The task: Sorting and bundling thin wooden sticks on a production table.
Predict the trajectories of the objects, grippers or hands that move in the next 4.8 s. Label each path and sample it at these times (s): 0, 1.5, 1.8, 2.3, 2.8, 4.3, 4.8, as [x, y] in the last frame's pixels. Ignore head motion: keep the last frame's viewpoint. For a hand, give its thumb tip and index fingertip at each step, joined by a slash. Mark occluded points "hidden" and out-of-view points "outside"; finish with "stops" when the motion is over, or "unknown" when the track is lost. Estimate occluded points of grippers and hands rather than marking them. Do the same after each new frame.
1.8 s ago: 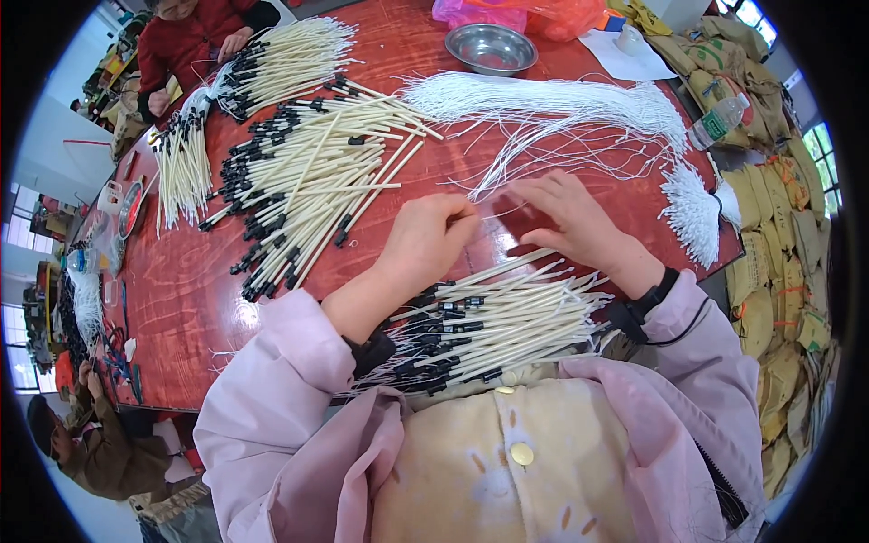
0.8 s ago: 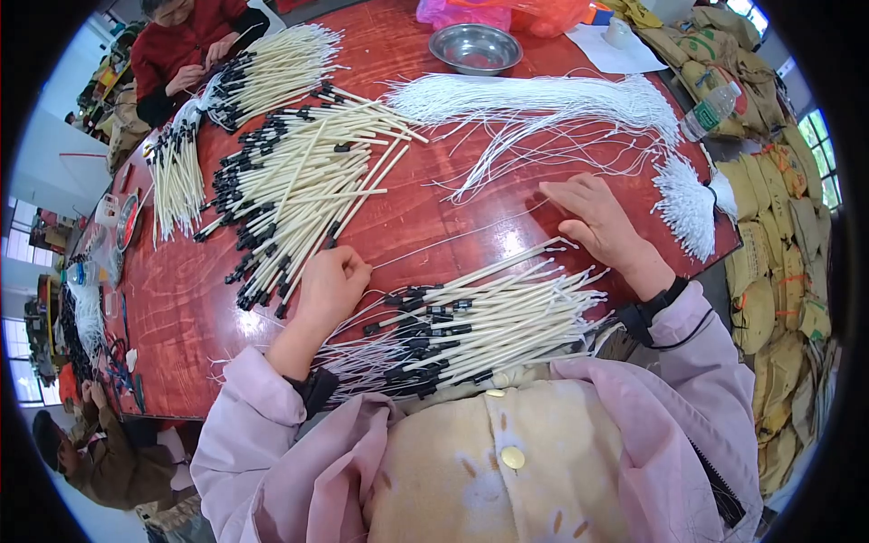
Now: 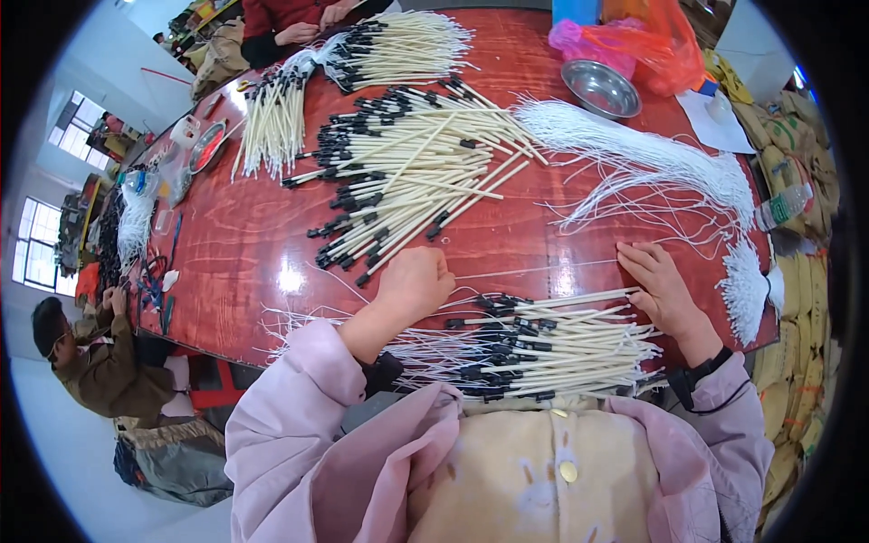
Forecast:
thin white string: [536, 269] [532, 266] [533, 266] [531, 264] [531, 262] [534, 250] [569, 262]
cream stick with black tip: hidden [364, 290] [370, 289] [372, 288] [372, 286] [385, 277] [512, 265]
left hand: [447, 273]/[433, 277] [382, 289]/[390, 275] [387, 291]/[398, 277] [389, 291]/[402, 273] [391, 290]/[403, 273] [402, 281]/[412, 270] [533, 275]/[536, 273]
right hand: [627, 301]/[622, 256] [622, 304]/[623, 258] [620, 305]/[622, 257] [615, 308]/[621, 257] [615, 308]/[622, 257] [617, 303]/[619, 256] [579, 314]/[580, 256]

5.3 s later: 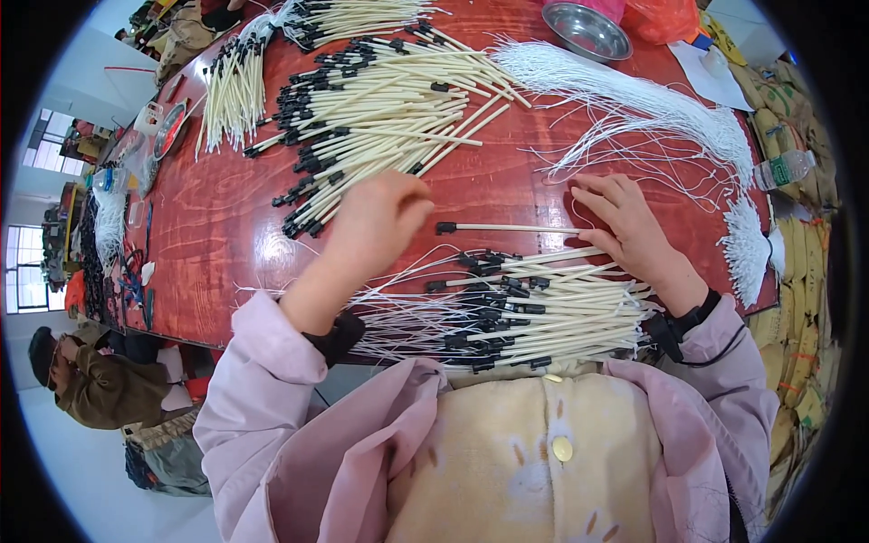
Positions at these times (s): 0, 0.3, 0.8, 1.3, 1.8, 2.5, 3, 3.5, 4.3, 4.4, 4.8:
thin white string: [573, 210] [568, 209] [563, 190] [572, 186] [552, 180] [541, 209] [551, 197] [570, 196] [573, 220] stops
cream stick with black tip: [508, 228] [511, 228] [490, 210] [461, 220] [451, 220] [451, 219] [470, 213] [474, 191] [480, 203] stops
left hand: [419, 200]/[418, 195] [529, 231]/[526, 219] [524, 210]/[523, 195] [540, 218]/[549, 205] [524, 219]/[531, 206] [511, 215]/[511, 201] [540, 210]/[533, 196] [554, 211]/[554, 192] [563, 220]/[565, 209] stops
right hand: [590, 234]/[579, 189] [594, 220]/[580, 182] [602, 231]/[596, 197] [597, 246]/[594, 199] [589, 246]/[579, 196] [573, 262]/[566, 198] [571, 263]/[564, 206] [585, 226]/[588, 192] [596, 224]/[599, 224] [595, 229]/[598, 223] [586, 239]/[592, 230]

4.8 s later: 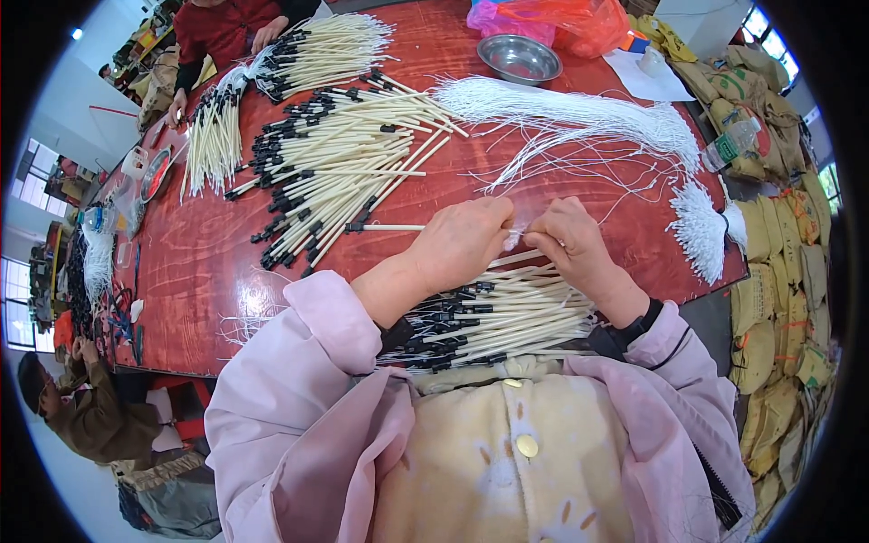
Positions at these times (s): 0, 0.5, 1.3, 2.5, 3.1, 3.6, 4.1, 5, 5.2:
thin white string: [517, 233] [516, 235] [370, 228] [389, 277] hidden hidden hidden hidden hidden
cream stick with black tip: [426, 228] [432, 234] [447, 231] [500, 265] [500, 265] [500, 265] [500, 265] hidden hidden
thin white string: hidden hidden hidden hidden [478, 169] [476, 223] [470, 225] [459, 232] [458, 230]
left hand: [502, 233]/[505, 221] [507, 234]/[509, 224] [369, 221]/[350, 198] [268, 271]/[264, 252] [473, 154]/[471, 162] [414, 250]/[413, 253] [396, 247]/[387, 254] [406, 178]/[407, 169] [413, 181]/[416, 174]
right hand: [528, 243]/[532, 233] [524, 242]/[526, 235] [528, 243]/[529, 236] [577, 270]/[572, 238] [556, 245]/[551, 215] [543, 231]/[532, 188] [555, 246]/[543, 192] [549, 244]/[543, 204] unknown

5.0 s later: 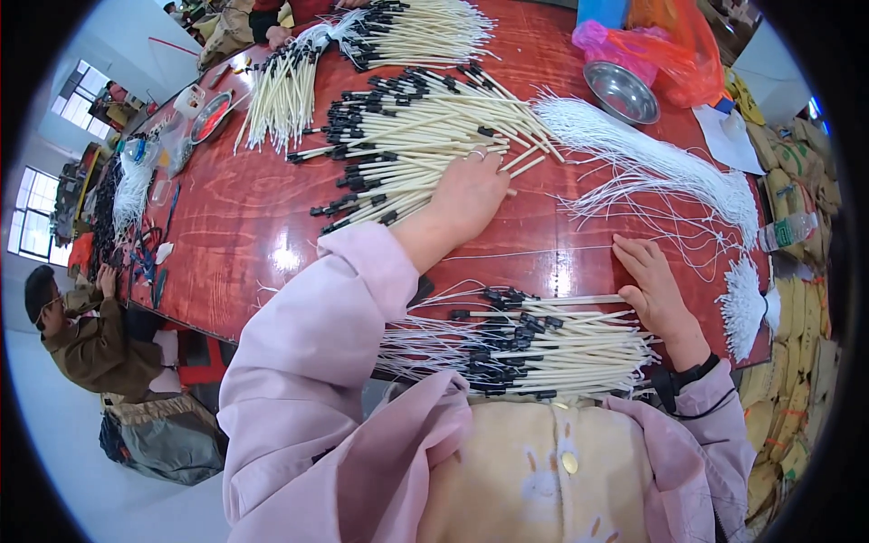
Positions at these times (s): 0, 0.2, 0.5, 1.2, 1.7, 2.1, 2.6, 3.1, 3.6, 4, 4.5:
thin white string: [530, 252] [530, 251] [530, 248] [525, 248] [526, 249] [485, 248] [417, 246] [444, 278] [384, 272] [453, 292] hidden
cream stick with black tip: [455, 181] [475, 176] [375, 260] [367, 276] [378, 269] [495, 247] [498, 246] [518, 262] [554, 298] [578, 297] [578, 297]
left hand: [493, 186]/[496, 176] [503, 193]/[507, 186] [426, 254]/[431, 243] [413, 261]/[414, 251] [425, 258]/[429, 251] [551, 257]/[553, 253] [428, 238]/[416, 236] [437, 263]/[433, 253] [242, 223]/[253, 238] [248, 287]/[246, 282] [591, 225]/[591, 215]

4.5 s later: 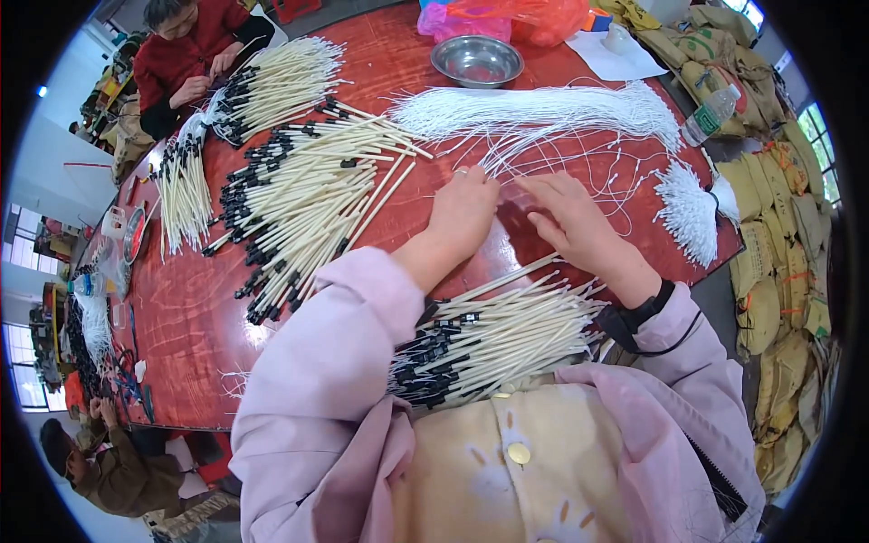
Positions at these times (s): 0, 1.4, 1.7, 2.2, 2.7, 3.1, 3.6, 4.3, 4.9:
thin white string: [505, 166] [445, 255] [442, 261] [448, 257] [434, 263] [432, 262] [473, 243] [363, 275] [305, 345]
cream stick with black tip: [373, 214] [373, 214] [373, 214] [380, 218] [297, 344] [300, 341] [364, 291] [429, 253] [486, 298]
left hand: [491, 205]/[487, 195] [379, 286]/[371, 289] [362, 265]/[350, 267] [388, 213]/[395, 199] [311, 331]/[315, 323] [313, 330]/[317, 320] [385, 288]/[393, 276] [357, 275]/[351, 278] [198, 360]/[196, 362]
right hand: [538, 217]/[522, 181] [532, 268]/[521, 216] [534, 268]/[525, 217] [530, 270]/[522, 219] [525, 272]/[522, 219] [523, 277]/[522, 219] [518, 293]/[520, 222] [501, 244]/[492, 227] [575, 301]/[574, 291]

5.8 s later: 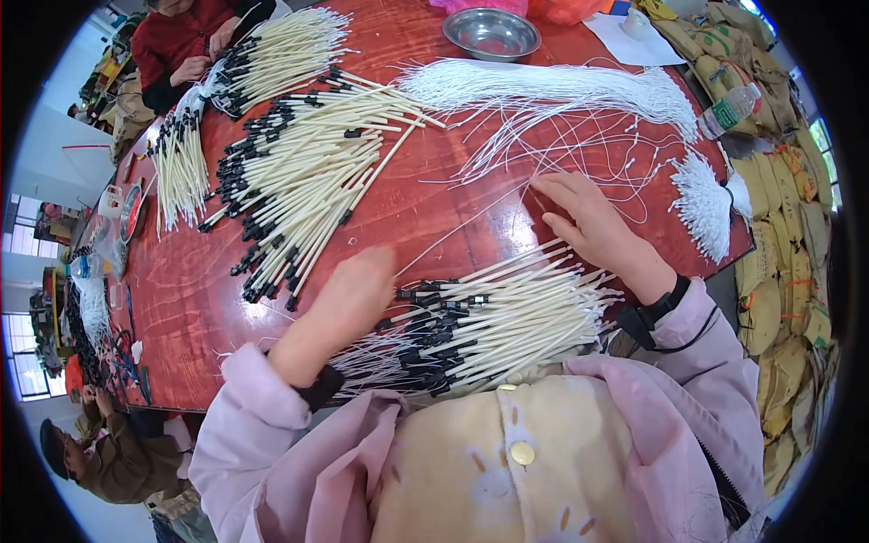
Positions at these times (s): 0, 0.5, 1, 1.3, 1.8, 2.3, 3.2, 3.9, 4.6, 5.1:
thin white string: [462, 225] [426, 240] [435, 241] [446, 238] [431, 243] [427, 245] [346, 284] [351, 276] hidden hidden
cream stick with black tip: [379, 170] [379, 170] [379, 170] [375, 167] [319, 244] [291, 339] [412, 245] [411, 246] [503, 264] hidden
thin white string: hidden hidden hidden hidden hidden hidden hidden hidden [579, 198] [569, 169]
left hand: [395, 273]/[388, 268] [351, 292]/[352, 289] [349, 268]/[341, 258] [403, 157]/[398, 150] [327, 243]/[329, 230] [303, 329]/[305, 321] [441, 237]/[446, 228] [346, 276]/[337, 273] [284, 315]/[274, 293] [499, 216]/[489, 199]
right hand: [552, 220]/[535, 181] [522, 226]/[506, 176] [535, 240]/[528, 195] [531, 243]/[528, 197] [534, 233]/[528, 196] [534, 230]/[529, 197] [504, 266]/[496, 211] [477, 222]/[479, 218] [587, 300]/[588, 277] [554, 235]/[547, 215]

